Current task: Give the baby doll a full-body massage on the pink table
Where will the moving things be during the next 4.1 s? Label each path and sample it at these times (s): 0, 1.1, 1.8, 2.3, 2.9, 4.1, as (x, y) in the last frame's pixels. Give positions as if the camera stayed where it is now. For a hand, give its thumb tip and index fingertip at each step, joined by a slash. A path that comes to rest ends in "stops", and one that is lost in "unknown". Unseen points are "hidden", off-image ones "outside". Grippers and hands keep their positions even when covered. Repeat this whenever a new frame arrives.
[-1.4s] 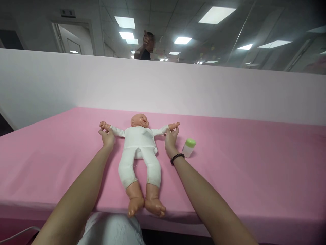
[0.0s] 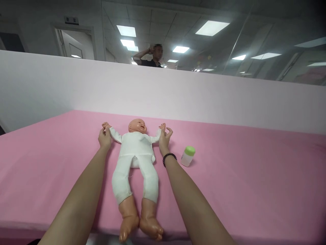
left hand: (109, 128)/(108, 127) (123, 130)/(125, 128) (115, 125)/(111, 122) (115, 145)/(115, 143) (118, 139)/(118, 136) (117, 145)/(119, 146)
right hand: (163, 127)/(165, 128) (158, 129)/(154, 127) (162, 124)/(165, 121) (161, 146)/(163, 142) (161, 138)/(161, 136) (161, 149)/(163, 147)

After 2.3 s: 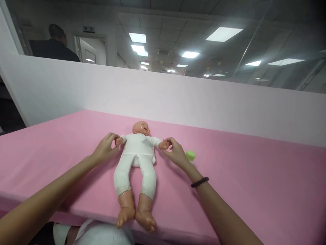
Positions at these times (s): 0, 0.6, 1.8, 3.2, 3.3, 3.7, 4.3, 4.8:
left hand: (119, 143)/(119, 141) (122, 139)/(123, 136) (121, 144)/(123, 145) (127, 130)/(126, 130) (125, 126)/(124, 126) (118, 146)/(119, 146) (123, 134)/(121, 131) (130, 131)/(127, 133)
right hand: (162, 148)/(164, 144) (163, 141)/(163, 139) (162, 151)/(164, 149) (158, 134)/(158, 137) (160, 130)/(161, 132) (165, 149)/(166, 141) (163, 136)/(167, 132) (153, 135)/(154, 137)

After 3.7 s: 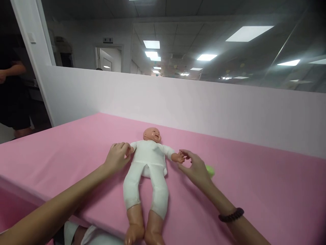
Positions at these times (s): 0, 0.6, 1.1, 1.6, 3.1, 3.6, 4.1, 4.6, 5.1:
left hand: (128, 152)/(129, 152) (134, 140)/(132, 136) (140, 136)/(137, 138) (138, 128)/(136, 127) (117, 143)/(112, 139) (140, 221)/(125, 203) (122, 226)/(118, 204) (135, 161)/(142, 148) (112, 195)/(112, 175)
right hand: (178, 161)/(179, 151) (176, 146)/(181, 141) (164, 143)/(166, 145) (172, 134)/(175, 135) unknown

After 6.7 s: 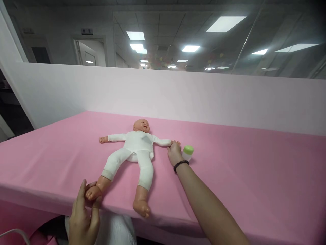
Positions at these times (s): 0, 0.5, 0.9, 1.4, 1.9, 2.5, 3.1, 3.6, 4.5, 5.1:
left hand: (97, 198)/(83, 180) (115, 153)/(113, 136) (128, 150)/(133, 135) (99, 195)/(95, 175) (110, 162)/(107, 150) (119, 154)/(118, 140) (101, 190)/(98, 178) (131, 149)/(137, 135) (100, 199)/(93, 181) (132, 149)/(134, 143)
right hand: (171, 141)/(174, 139) (157, 132)/(161, 125) (147, 143)/(144, 136) (173, 137)/(175, 135) (158, 133)/(161, 127) (156, 135)/(158, 129) (173, 136)/(175, 134) (147, 143)/(142, 137) (174, 140)/(175, 138) (147, 143)/(142, 137)

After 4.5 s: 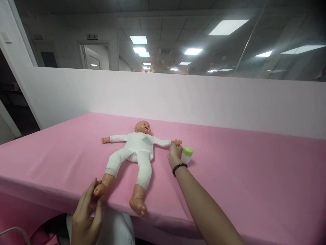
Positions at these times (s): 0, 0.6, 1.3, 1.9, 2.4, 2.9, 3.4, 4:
left hand: (101, 196)/(95, 179) (133, 150)/(135, 143) (103, 194)/(105, 183) (129, 153)/(135, 150) (104, 190)/(107, 182) (100, 176)/(101, 170) (107, 138)/(106, 138) (110, 133)/(108, 133)
right hand: (174, 141)/(176, 140) (147, 144)/(143, 138) (174, 142)/(176, 140) (147, 146)/(141, 140) (171, 137)/(175, 135) (170, 145)/(181, 141) (161, 140)/(170, 133) (134, 199)/(147, 197)

